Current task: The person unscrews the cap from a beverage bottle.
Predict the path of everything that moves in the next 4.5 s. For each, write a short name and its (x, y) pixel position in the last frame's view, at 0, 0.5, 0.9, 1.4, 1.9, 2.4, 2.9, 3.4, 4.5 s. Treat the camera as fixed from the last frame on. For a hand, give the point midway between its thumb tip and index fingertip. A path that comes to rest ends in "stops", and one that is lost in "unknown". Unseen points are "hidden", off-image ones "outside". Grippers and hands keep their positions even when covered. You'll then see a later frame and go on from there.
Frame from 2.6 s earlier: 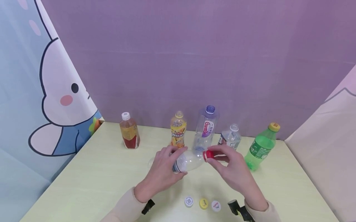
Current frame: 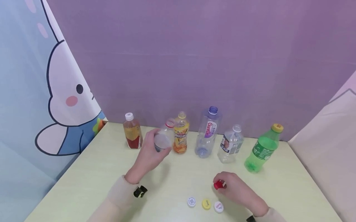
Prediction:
clear water bottle with red and white label: (162, 140) (160, 135) (159, 130) stops
red bottle cap: (218, 184) (218, 190) stops
left hand: (163, 139) (160, 133) (158, 128) (157, 126) (159, 126) (159, 126) (159, 127) (159, 128) (156, 135)
right hand: (215, 189) (216, 195) (217, 196) (217, 196) (216, 195) (229, 171) (270, 147) (269, 136) (267, 141)

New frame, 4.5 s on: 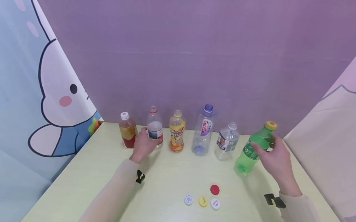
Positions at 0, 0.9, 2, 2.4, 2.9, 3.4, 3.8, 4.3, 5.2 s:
green Sprite bottle: (254, 149) (238, 146) (209, 148) (207, 149) (204, 150) (197, 153) (193, 156) stops
orange-yellow Sprite cap: (271, 125) (263, 123) (236, 124) (233, 125) (229, 127) (223, 134) (221, 141) (221, 153) (221, 150)
left hand: (153, 134) (161, 132) (198, 158) (197, 159) (194, 160) (186, 161) (182, 162) stops
right hand: (262, 138) (245, 136) (218, 139) (214, 142) (211, 144) (216, 143) (220, 143) (217, 148) (219, 149)

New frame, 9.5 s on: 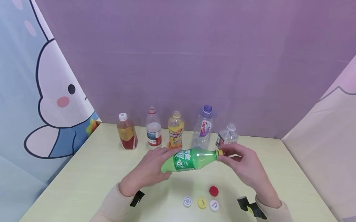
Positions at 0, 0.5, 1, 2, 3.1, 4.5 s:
green Sprite bottle: (187, 160) (187, 159) (187, 159) (184, 150) (183, 146) (188, 149)
orange-yellow Sprite cap: (220, 154) (219, 153) (219, 153) (210, 162) (203, 184) (202, 188)
left hand: (175, 162) (175, 162) (175, 162) (171, 155) (172, 152) (179, 156)
right hand: (218, 153) (217, 153) (217, 155) (208, 164) (199, 189) (195, 158)

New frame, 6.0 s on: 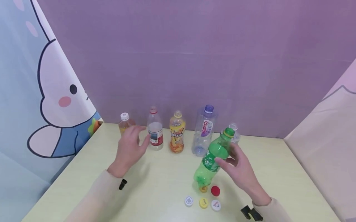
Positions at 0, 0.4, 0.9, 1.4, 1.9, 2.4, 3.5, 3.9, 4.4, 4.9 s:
green Sprite bottle: (214, 158) (219, 158) (233, 155) (249, 146) (253, 142) stops
tea bottle with amber and red label: (127, 126) (127, 126) (127, 126) (129, 132) (129, 132) (129, 132) (136, 134) (145, 136) (166, 149) (179, 159)
white tea bottle cap: (125, 116) (125, 116) (125, 116) (125, 116) (125, 116) (124, 115) (137, 118) (148, 120) (175, 139) (192, 151)
left hand: (147, 133) (130, 118) (126, 118) (127, 124) (127, 124) (127, 125) (139, 128) (149, 131) (171, 147) (184, 158)
right hand: (217, 150) (223, 151) (238, 148) (254, 139) (259, 134) (261, 134) (266, 134) (247, 139) (219, 143) (204, 146)

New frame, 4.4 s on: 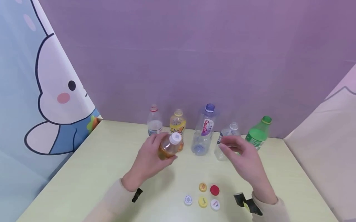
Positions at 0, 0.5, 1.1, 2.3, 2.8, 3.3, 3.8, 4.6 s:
tea bottle with amber and red label: (168, 148) (180, 159) (188, 162) stops
white tea bottle cap: (175, 138) (192, 151) (202, 156) (202, 155) stops
left hand: (171, 146) (184, 157) (194, 162) (193, 161) stops
right hand: (220, 143) (205, 146) (200, 155) (200, 158) (199, 152) stops

